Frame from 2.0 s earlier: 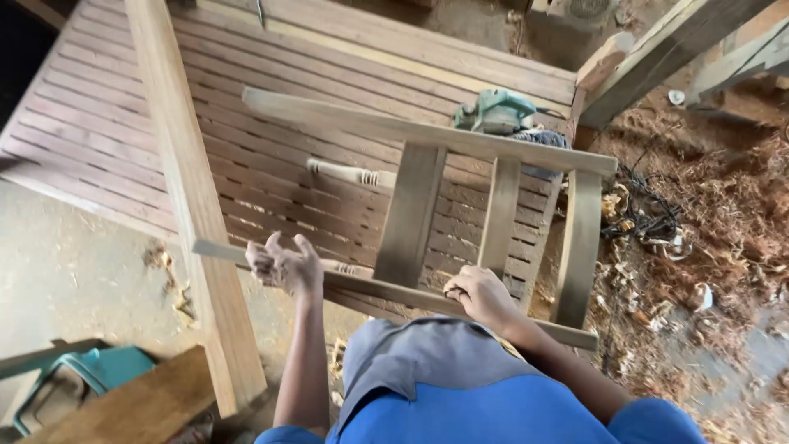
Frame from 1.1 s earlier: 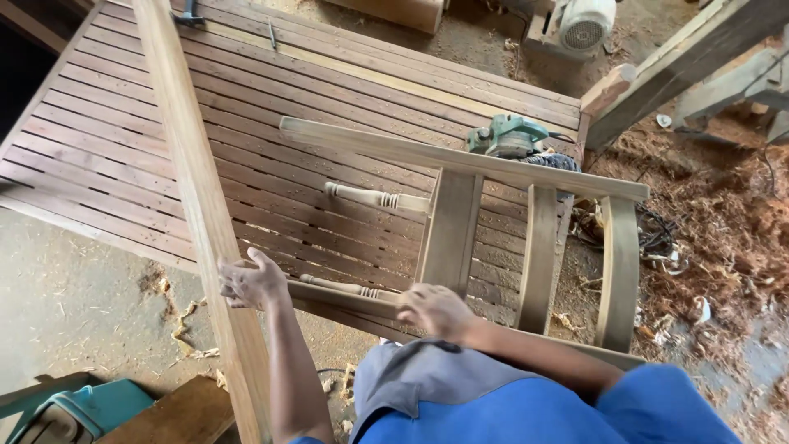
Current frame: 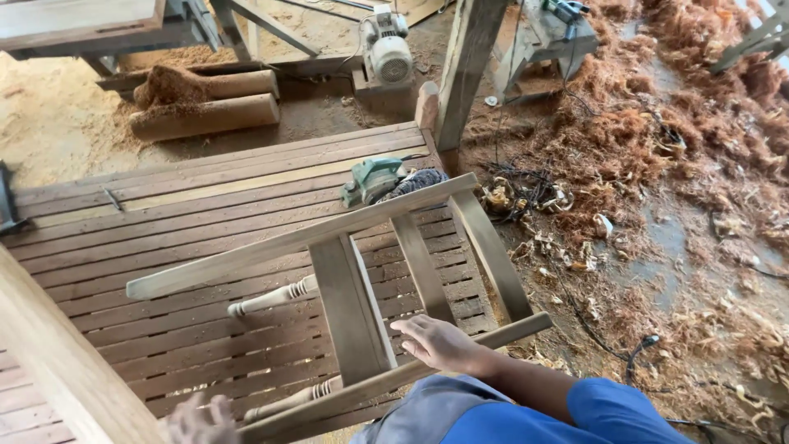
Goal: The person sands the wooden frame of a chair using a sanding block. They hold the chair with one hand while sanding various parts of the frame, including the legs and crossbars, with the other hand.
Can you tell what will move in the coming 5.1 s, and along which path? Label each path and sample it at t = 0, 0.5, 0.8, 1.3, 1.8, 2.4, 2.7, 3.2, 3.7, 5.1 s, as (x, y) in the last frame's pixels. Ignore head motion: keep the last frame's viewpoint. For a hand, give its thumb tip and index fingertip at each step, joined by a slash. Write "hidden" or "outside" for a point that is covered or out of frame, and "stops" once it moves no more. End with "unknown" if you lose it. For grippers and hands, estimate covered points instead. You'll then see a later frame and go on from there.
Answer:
wooden chair: (353, 308) (343, 308) (338, 308) (346, 306) (337, 310) (345, 308) (339, 309) (341, 314) (339, 310) (346, 304)
left hand: (215, 393)/(201, 391) (149, 409)/(115, 416) (220, 396)/(183, 390) (198, 403)/(158, 409) (123, 424)/(94, 440) (200, 398)/(168, 401) (147, 413)/(133, 415) (201, 403)/(178, 399) (218, 413)/(195, 401) (129, 438)/outside
right hand: (404, 345)/(394, 326) (407, 342)/(397, 331) (407, 337)/(394, 328) (407, 338)/(400, 334) (408, 336)/(401, 335) (406, 337)/(400, 336) (405, 336)/(398, 336) (406, 336)/(401, 336) (404, 337)/(397, 336) (415, 377)/(404, 364)

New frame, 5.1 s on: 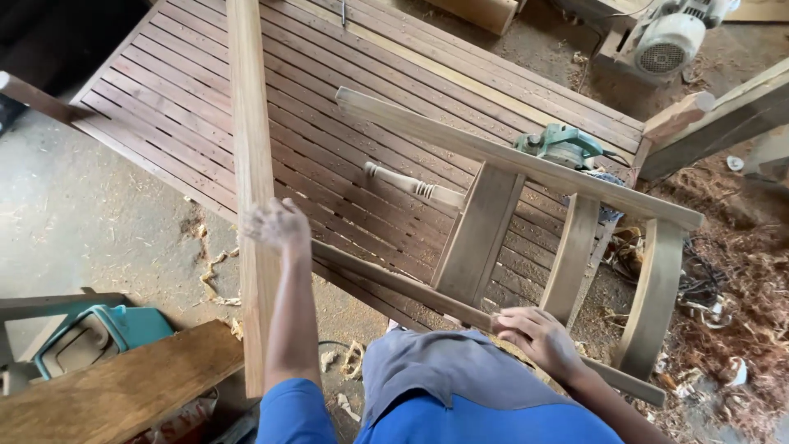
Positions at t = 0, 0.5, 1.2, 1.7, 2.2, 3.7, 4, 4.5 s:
wooden chair: (480, 234) (480, 238) (483, 236) (486, 230) (485, 234) (491, 231) (496, 229) (478, 231)
small brown sanding block: hidden hidden hidden hidden hidden (650, 380) (655, 361) (632, 365)
left hand: (283, 198)/(277, 211) (309, 203)/(300, 205) (314, 202)/(306, 203) (317, 202)/(311, 205) (319, 202)/(314, 204) (460, 214)/(434, 202) (481, 209)/(458, 218) (480, 207)/(461, 218)
right hand: (501, 335)/(500, 318) (485, 335)/(482, 322) (477, 334)/(473, 322) (422, 306)/(420, 295) (512, 339)/(511, 330) (644, 384)/(655, 385) (643, 365)/(654, 365) (631, 372)/(639, 367)

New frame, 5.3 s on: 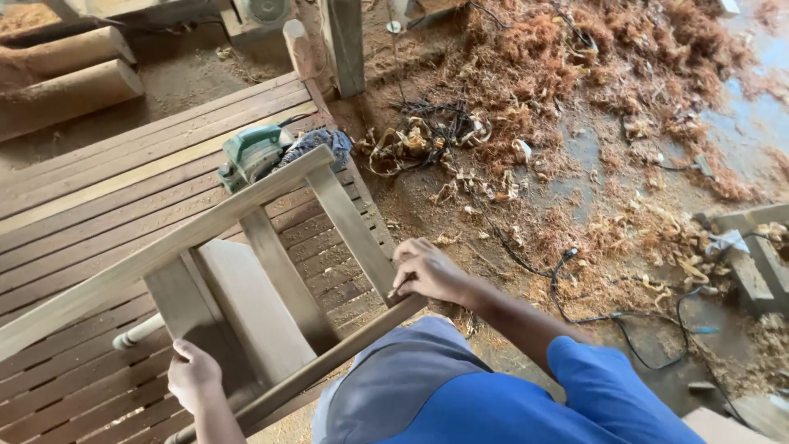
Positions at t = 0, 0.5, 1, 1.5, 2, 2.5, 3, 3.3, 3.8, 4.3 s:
small brown sanding block: (397, 291) (377, 295) (392, 292) (378, 296) (387, 294) (361, 230) (332, 183) (328, 177) (349, 208) (337, 181)
right hand: (404, 292)/(403, 287) (378, 295)/(389, 295) (398, 294)/(403, 289) (382, 297)/(392, 292) (392, 300)/(401, 288) (344, 241)/(356, 222) (318, 193)/(326, 188) (306, 185)/(319, 189) (339, 205)/(342, 203) (340, 169)/(331, 185)

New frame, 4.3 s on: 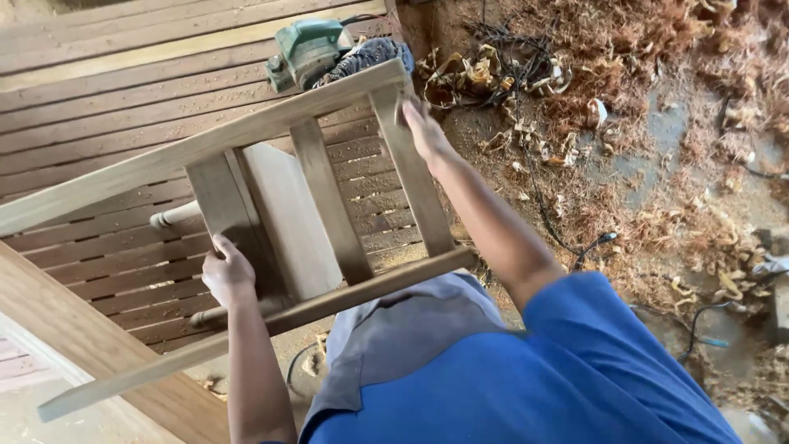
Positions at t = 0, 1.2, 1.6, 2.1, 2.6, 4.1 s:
wooden chair: (240, 229) (246, 243) (240, 245) stops
small brown sanding block: (407, 111) (447, 205) (450, 207) (434, 175) (428, 168) (399, 119)
left hand: (222, 236)/(228, 249) (308, 293)/(313, 290) (310, 292)/(315, 299) (310, 292)/(315, 298) (311, 292)/(316, 299) (308, 297)/(312, 313)
right hand: (414, 98)/(398, 113) (439, 208)/(450, 204) (446, 213)/(446, 212) (434, 179)/(434, 173) (430, 168)/(426, 162) (394, 114)/(388, 119)

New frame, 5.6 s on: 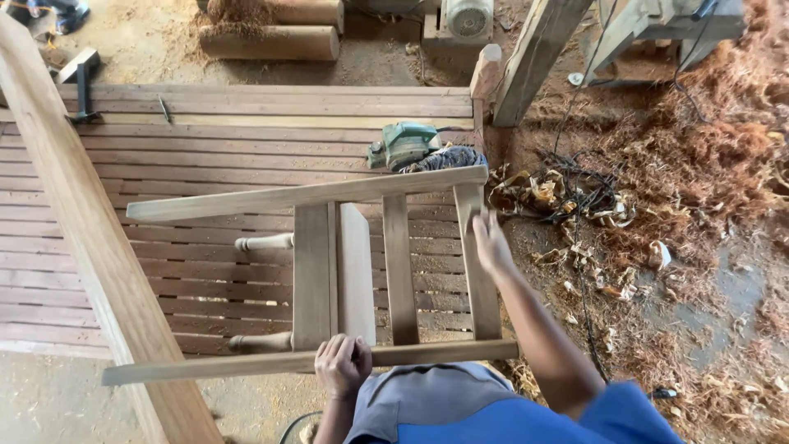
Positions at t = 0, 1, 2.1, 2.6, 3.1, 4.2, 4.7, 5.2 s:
small brown sanding block: (477, 218) (472, 232) (475, 242) (476, 242) (476, 242) (481, 262) (479, 237) (476, 229)
left hand: (355, 338)/(356, 356) (366, 321)/(365, 339) (355, 338)/(355, 354) stops
right hand: (476, 217)/(483, 206) (471, 233)/(466, 231) (475, 238)/(470, 242) (476, 240)/(471, 242) (474, 239)/(470, 238) (476, 256)/(469, 265) (475, 239)/(475, 237) (473, 229)/(466, 236)

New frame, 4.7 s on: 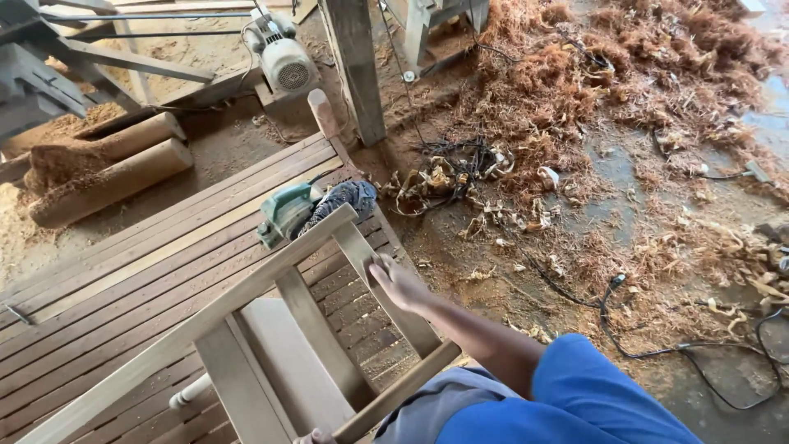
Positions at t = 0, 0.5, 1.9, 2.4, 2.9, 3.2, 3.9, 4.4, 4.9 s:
right hand: (369, 273)/(373, 269) (364, 265)/(364, 273) (364, 258)/(366, 259) (374, 283)/(378, 279) (377, 270)/(378, 286) (378, 269)/(381, 281) (379, 269)/(390, 288) (379, 270)/(381, 285) (362, 264)/(368, 262)

